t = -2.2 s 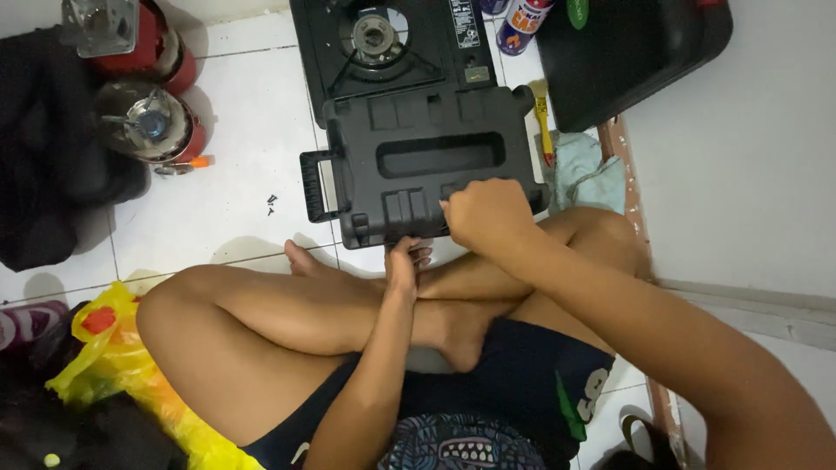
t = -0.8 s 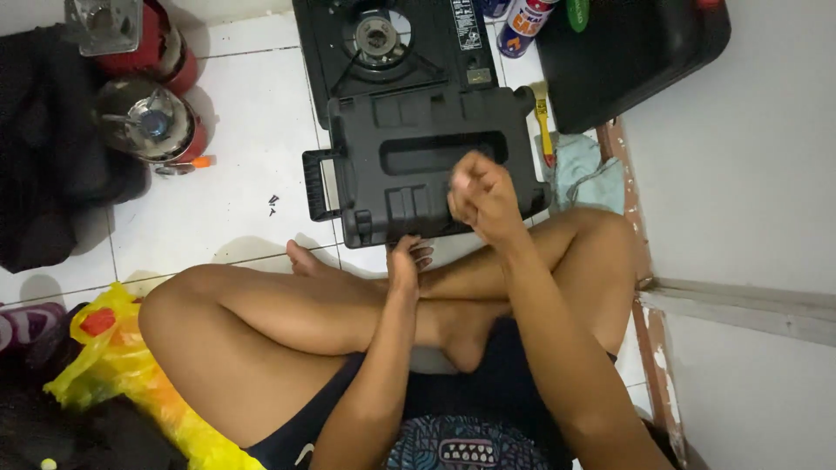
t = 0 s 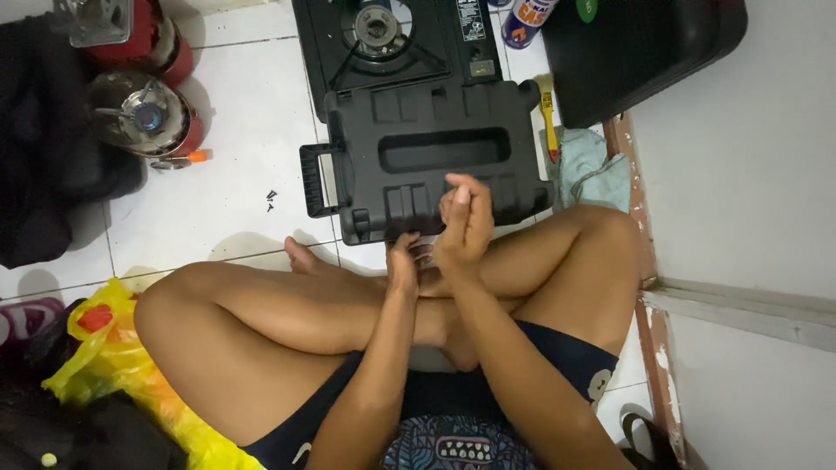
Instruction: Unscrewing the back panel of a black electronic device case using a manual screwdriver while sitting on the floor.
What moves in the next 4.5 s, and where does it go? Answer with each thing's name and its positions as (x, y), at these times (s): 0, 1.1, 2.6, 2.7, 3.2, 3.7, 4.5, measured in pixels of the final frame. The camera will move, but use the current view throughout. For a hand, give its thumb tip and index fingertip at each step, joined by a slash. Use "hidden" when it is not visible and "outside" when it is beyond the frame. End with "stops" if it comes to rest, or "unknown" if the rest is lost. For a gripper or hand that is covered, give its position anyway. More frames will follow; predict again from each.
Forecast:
left hand: (418, 233)/(415, 234) (434, 229)/(414, 218) (440, 230)/(417, 215) (440, 229)/(420, 215) (436, 229)/(419, 216) (437, 231)/(406, 216) (436, 231)/(406, 217)
right hand: (470, 191)/(448, 179) (457, 191)/(486, 209) (448, 208)/(474, 195) (455, 184)/(483, 198) (454, 206)/(477, 208) (458, 205)/(490, 210) (457, 225)/(464, 221)

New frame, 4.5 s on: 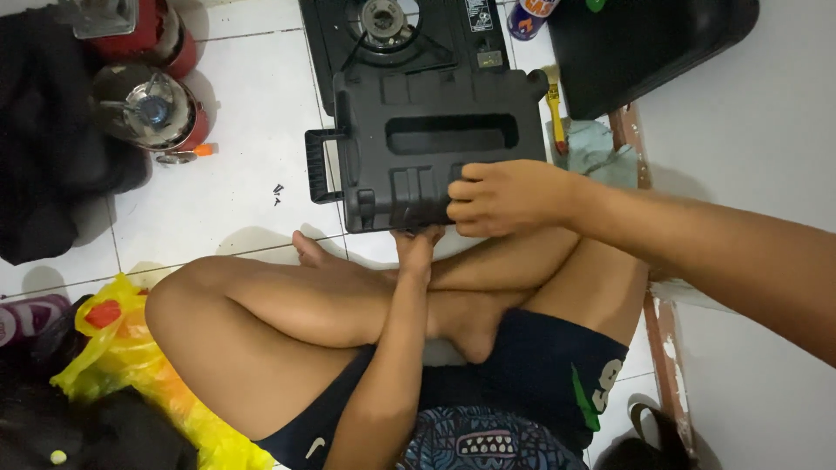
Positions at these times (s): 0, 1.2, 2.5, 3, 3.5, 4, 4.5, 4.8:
right hand: (465, 221)/(471, 217) (468, 193)/(488, 203) (435, 218)/(462, 199) (449, 222)/(457, 216) (444, 197)/(468, 176) (453, 201)/(471, 208) (476, 186)/(482, 205) (463, 181)/(476, 203)

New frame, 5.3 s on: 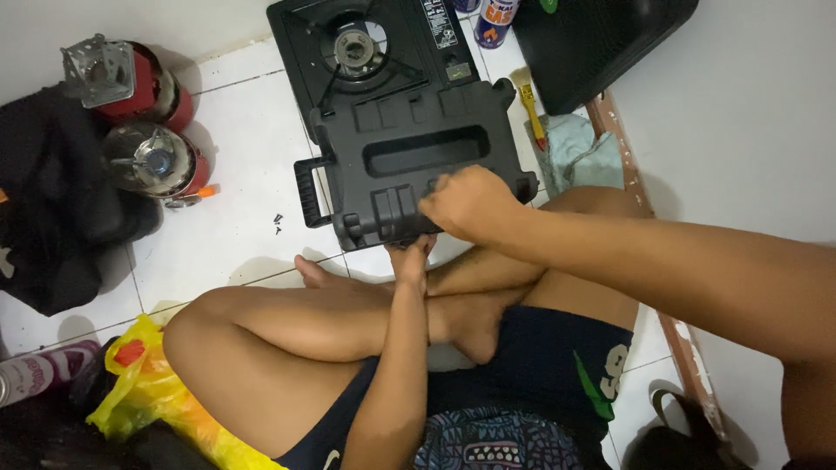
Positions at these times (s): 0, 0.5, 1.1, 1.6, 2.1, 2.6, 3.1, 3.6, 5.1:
right hand: (434, 193)/(445, 208) (427, 207)/(431, 213) (445, 187)/(454, 207) (437, 196)/(447, 205) (441, 197)/(450, 208) (428, 206)/(440, 217) (429, 203)/(442, 212) (429, 205)/(443, 215) (443, 208)/(451, 216)

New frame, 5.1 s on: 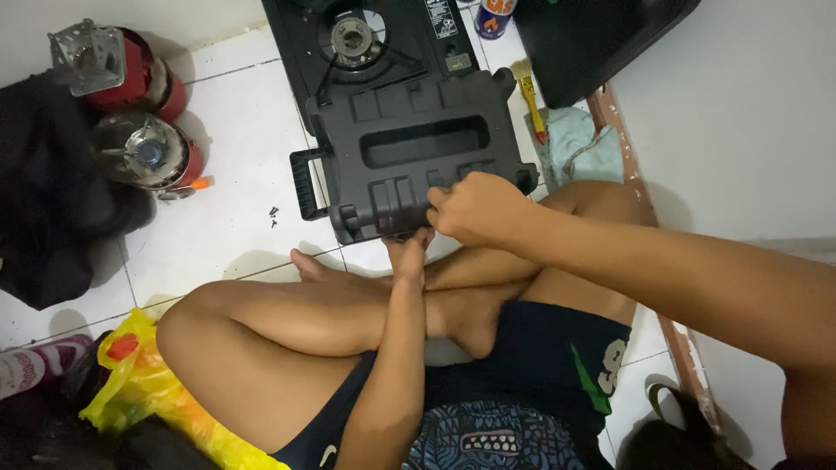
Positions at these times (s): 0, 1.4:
right hand: (445, 204)/(452, 212) (469, 283)/(475, 270)

